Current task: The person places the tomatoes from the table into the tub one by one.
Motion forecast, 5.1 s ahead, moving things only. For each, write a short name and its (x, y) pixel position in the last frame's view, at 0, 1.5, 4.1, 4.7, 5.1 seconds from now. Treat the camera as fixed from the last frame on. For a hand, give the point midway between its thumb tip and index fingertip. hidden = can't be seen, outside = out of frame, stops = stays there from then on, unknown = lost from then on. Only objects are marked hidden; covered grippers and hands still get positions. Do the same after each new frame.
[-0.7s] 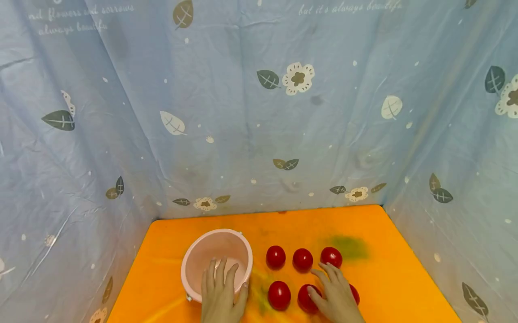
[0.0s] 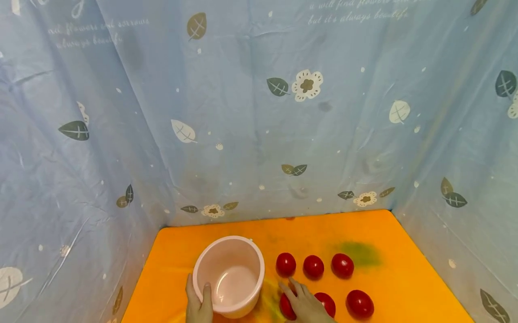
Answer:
red tomato: (288, 306) (239, 245) (230, 278) stops
right hand: (280, 314) (234, 248) (220, 272) (275, 228) (313, 254)

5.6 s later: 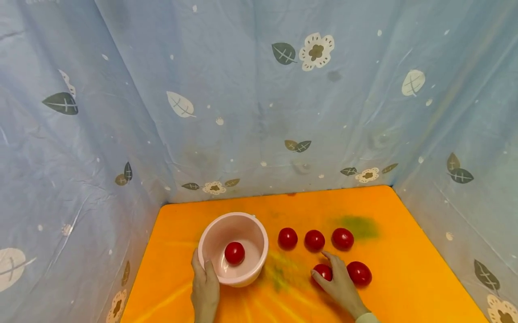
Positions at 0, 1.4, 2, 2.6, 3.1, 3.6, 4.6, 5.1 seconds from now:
red tomato: (322, 275) (246, 211) (226, 241) hidden hidden (250, 253) stops
right hand: (317, 263) (238, 212) (226, 251) unknown

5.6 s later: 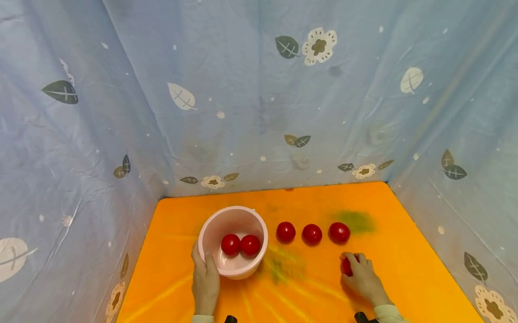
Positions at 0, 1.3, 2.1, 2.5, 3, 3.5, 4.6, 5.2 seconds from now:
red tomato: (349, 266) (224, 254) (218, 253) (218, 256) (233, 265) stops
red tomato: (286, 232) (286, 232) (286, 232) (286, 232) (286, 232) (286, 232) (283, 234) (277, 198)
right hand: (345, 267) (223, 263) (221, 263) (222, 264) (211, 248) (240, 198) (278, 237) (270, 200)

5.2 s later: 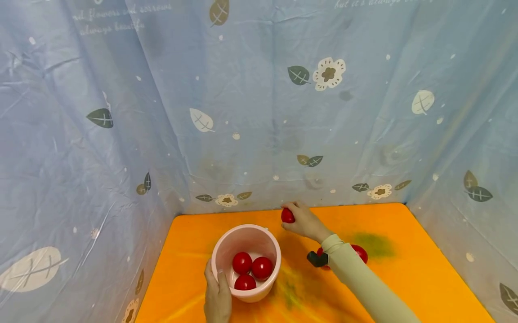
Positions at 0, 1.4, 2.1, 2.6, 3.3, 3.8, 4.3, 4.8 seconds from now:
red tomato: (289, 215) (248, 274) (256, 277) stops
red tomato: (324, 257) (324, 257) (324, 257) (324, 257) (324, 257) (328, 254) (328, 254) (327, 241)
right hand: (282, 217) (254, 288) (247, 277) (266, 219) (328, 258) (323, 255) (324, 256) (321, 243)

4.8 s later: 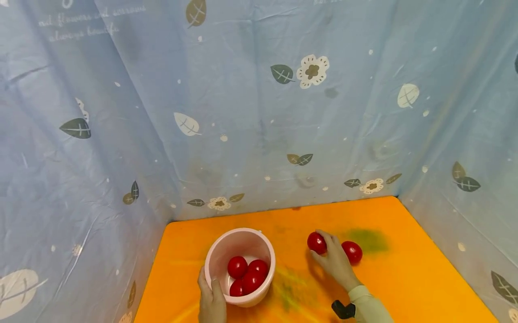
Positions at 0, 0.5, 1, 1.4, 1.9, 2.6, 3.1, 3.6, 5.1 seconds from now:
red tomato: (317, 242) (293, 219) (246, 232) (233, 256) (233, 262) (237, 260) (244, 256) stops
right hand: (314, 243) (290, 219) (248, 233) (233, 260) (234, 267) (235, 272) (244, 271) (254, 244) (342, 253)

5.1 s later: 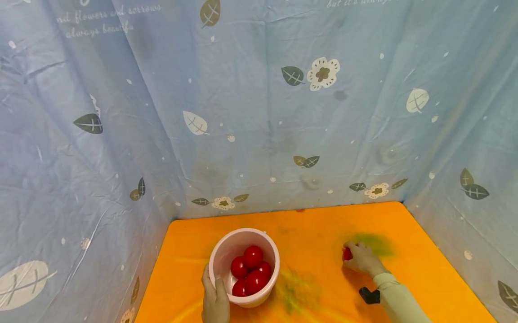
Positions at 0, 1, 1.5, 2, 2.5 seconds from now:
red tomato: (350, 254) (289, 219) (244, 239) (235, 269) hidden
right hand: (347, 256) (284, 220) (238, 242) (231, 275) unknown

